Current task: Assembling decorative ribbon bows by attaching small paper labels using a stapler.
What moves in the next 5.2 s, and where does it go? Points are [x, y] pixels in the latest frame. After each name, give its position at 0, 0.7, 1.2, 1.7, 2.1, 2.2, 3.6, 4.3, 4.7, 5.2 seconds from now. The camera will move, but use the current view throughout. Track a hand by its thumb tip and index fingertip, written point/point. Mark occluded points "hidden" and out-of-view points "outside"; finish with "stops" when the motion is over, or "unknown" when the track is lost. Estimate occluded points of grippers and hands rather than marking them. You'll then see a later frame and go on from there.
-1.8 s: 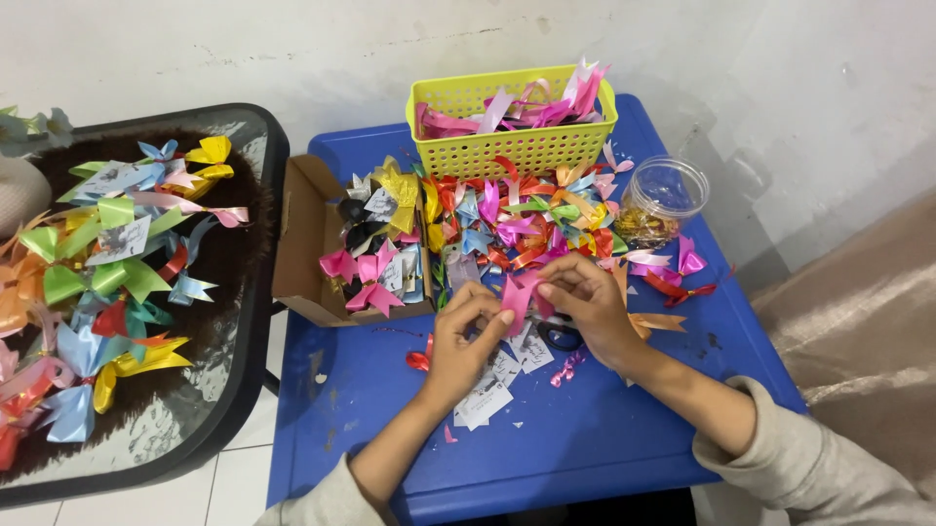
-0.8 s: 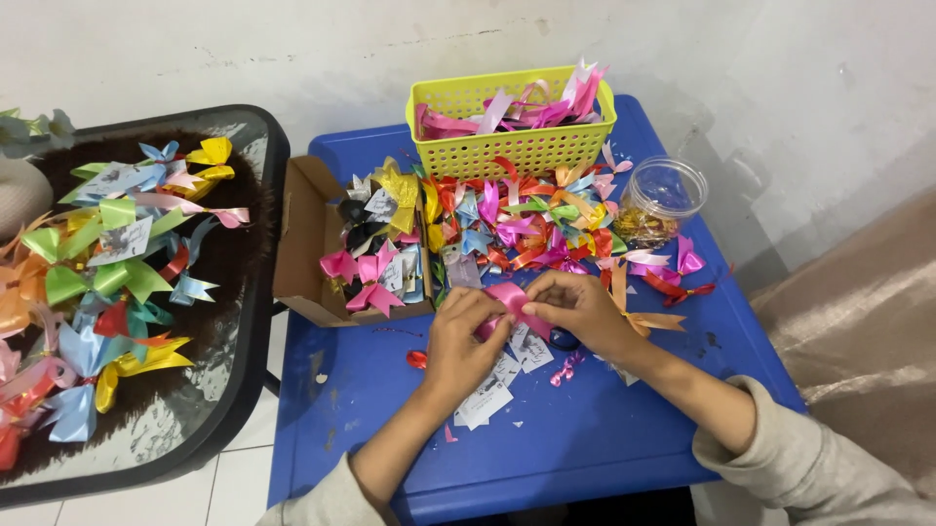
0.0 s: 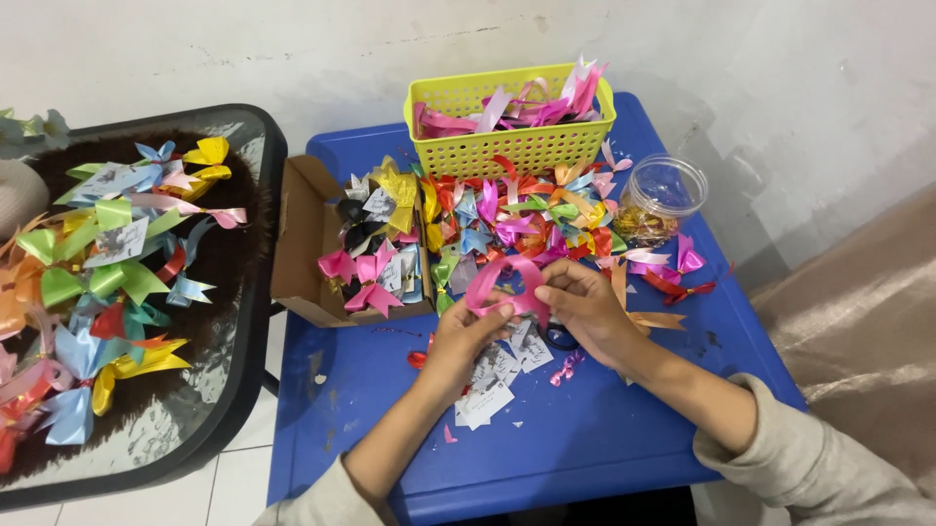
pink satin ribbon: [509, 289] [508, 288] [507, 284] [502, 295] [502, 297] [505, 301] [510, 302] [509, 302] [509, 301] [527, 316]
left hand: [510, 308]/[510, 299] [501, 301]/[489, 298] [524, 318]/[508, 299] [511, 312]/[502, 302] [516, 315]/[508, 306] [515, 316]/[507, 305] [515, 321]/[509, 310] [515, 318]/[509, 311] [515, 319]/[510, 312] [520, 330]/[513, 333]
right hand: [539, 290]/[541, 282] [530, 305]/[531, 294] [518, 311]/[525, 303] [527, 320]/[524, 304] [528, 310]/[522, 295] [527, 310]/[523, 295] [528, 315]/[531, 299] [527, 314]/[528, 296] [526, 315]/[527, 295] [557, 280]/[527, 304]

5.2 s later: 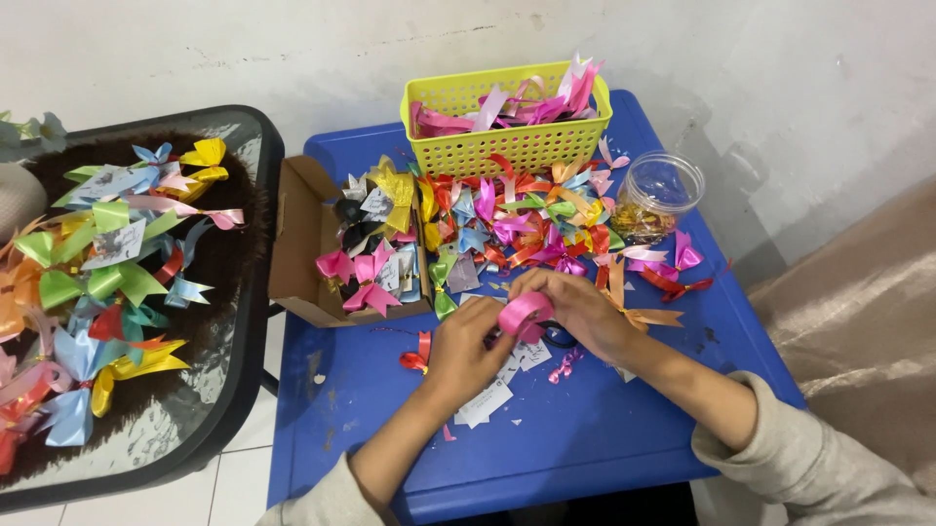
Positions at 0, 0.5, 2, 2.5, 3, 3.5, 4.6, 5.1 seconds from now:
pink satin ribbon: [524, 314] [524, 318] [511, 323] [510, 324] [510, 326] [515, 326] [518, 340] [518, 338]
right hand: [553, 277]/[524, 302] [540, 296]/[536, 313] [522, 314]/[526, 315] stops

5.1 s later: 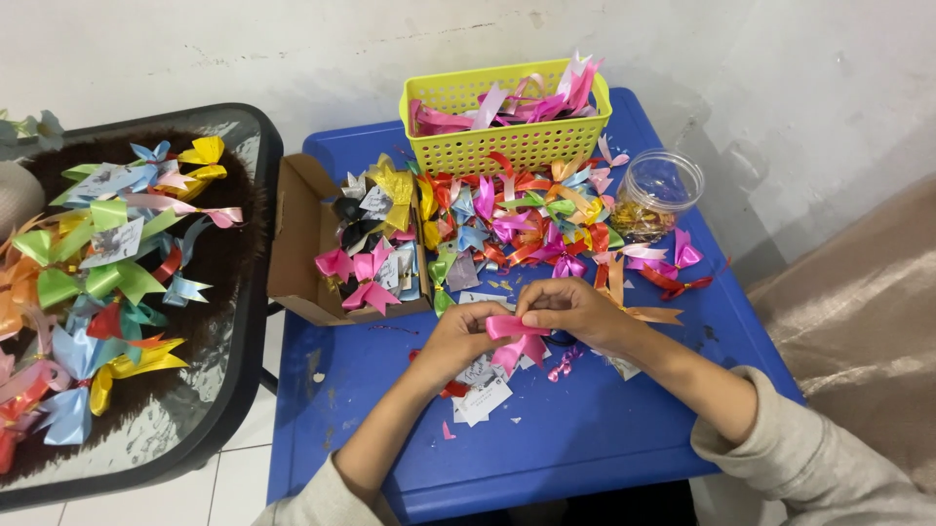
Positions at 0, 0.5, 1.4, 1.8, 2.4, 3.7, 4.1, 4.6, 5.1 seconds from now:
pink satin ribbon: [516, 338] [517, 339] [519, 341] [520, 345] [519, 339] [514, 315] [510, 307] stops
left hand: [514, 339]/[519, 329] [514, 339]/[517, 328] [508, 322]/[515, 324] [511, 337]/[517, 329] [508, 334]/[513, 328] [504, 320]/[508, 309] [498, 311]/[501, 300] stops
right hand: [523, 320]/[522, 316] [522, 329]/[520, 323] [526, 328]/[524, 318] [525, 332]/[523, 322] [524, 316]/[512, 299] [527, 305]/[514, 277] [521, 322]/[512, 288] [513, 325]/[509, 270] [506, 342]/[500, 255]

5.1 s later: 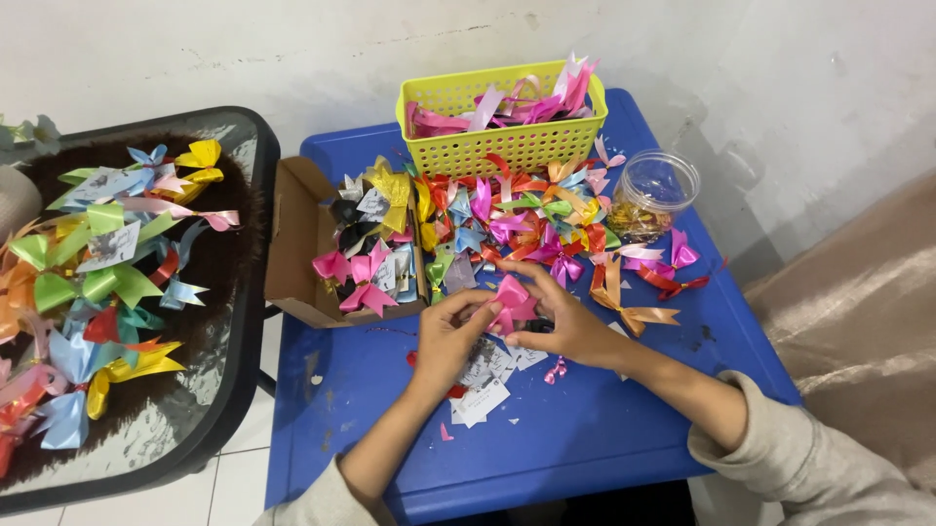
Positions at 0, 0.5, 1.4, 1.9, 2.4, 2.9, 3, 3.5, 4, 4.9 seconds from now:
left hand: [502, 307]/[502, 297] [500, 308]/[498, 299] [500, 306]/[496, 300] [496, 305]/[492, 299] [506, 322]/[509, 315] [511, 326]/[514, 320] [509, 323]/[513, 319] stops
right hand: [506, 343]/[499, 256] [508, 340]/[497, 261] [517, 311]/[510, 264] [516, 313]/[511, 267] [518, 313]/[510, 288] [518, 317]/[512, 296] [519, 312]/[513, 294] [557, 257]/[549, 250] [652, 183]/[641, 176] [636, 229]/[630, 221]

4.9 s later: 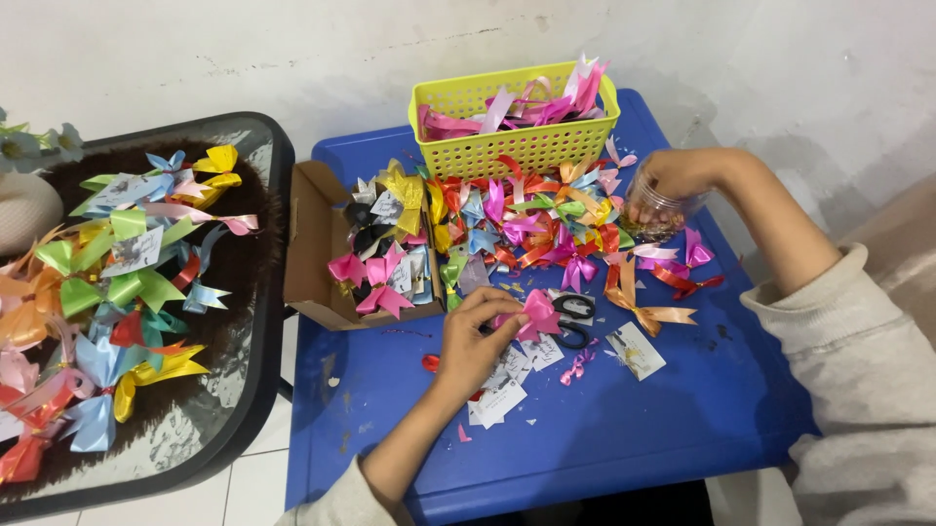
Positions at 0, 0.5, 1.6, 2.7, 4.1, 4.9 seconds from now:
pink satin ribbon: [534, 313] [534, 311] [541, 312] [539, 324] [511, 302] [534, 308]
thin gold twist tie: hidden hidden hidden hidden [583, 228] [545, 288]
left hand: [526, 319]/[527, 314] [527, 319]/[525, 315] [531, 320]/[528, 314] [527, 323]/[530, 321] [501, 307]/[501, 307] [518, 312]/[522, 311]
right hand: [646, 227]/[640, 220] [639, 229]/[639, 221] [546, 293]/[545, 288] [544, 313]/[536, 313] [594, 237]/[588, 233] [550, 308]/[545, 299]

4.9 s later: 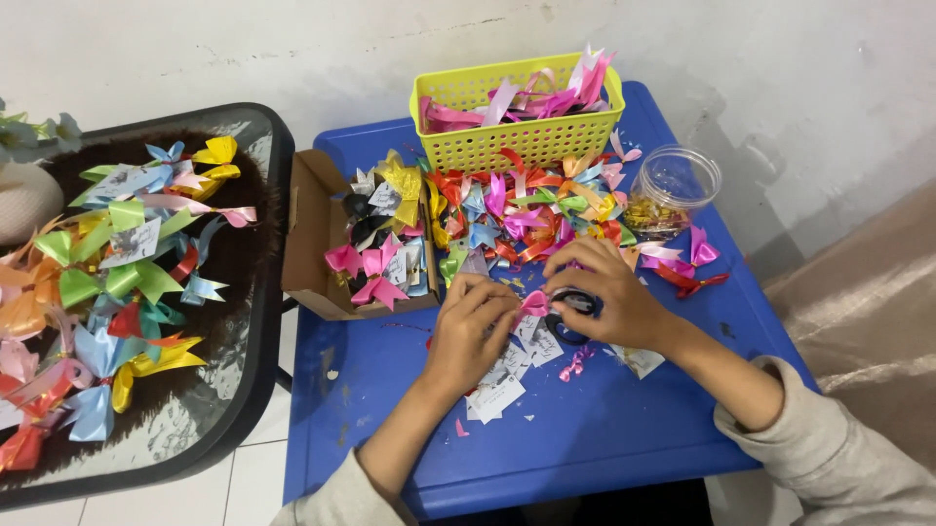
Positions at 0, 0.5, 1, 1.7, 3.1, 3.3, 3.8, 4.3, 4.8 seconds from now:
clear plastic jar of gold ties: [671, 193] [671, 193] [671, 193] [671, 193] [671, 193] [680, 178] [652, 175] [655, 186] [655, 186]
thin gold twist tie: [546, 283] [536, 296] [536, 298] [536, 301] hidden hidden hidden [525, 291] [525, 288]
left hand: [518, 308]/[522, 306] [526, 312]/[531, 312] [521, 313]/[524, 312] [527, 314]/[528, 312] [516, 309]/[517, 313] [527, 310]/[528, 314] [530, 314]/[532, 315] [536, 317]/[536, 316] [537, 319]/[536, 316]
right hand: [550, 304]/[545, 294] [547, 295]/[550, 293] [576, 256]/[578, 254] [547, 286]/[550, 287] [598, 235]/[602, 236] [620, 209]/[616, 205] [623, 218]/[624, 195] [543, 297]/[536, 292] [542, 292]/[538, 284]

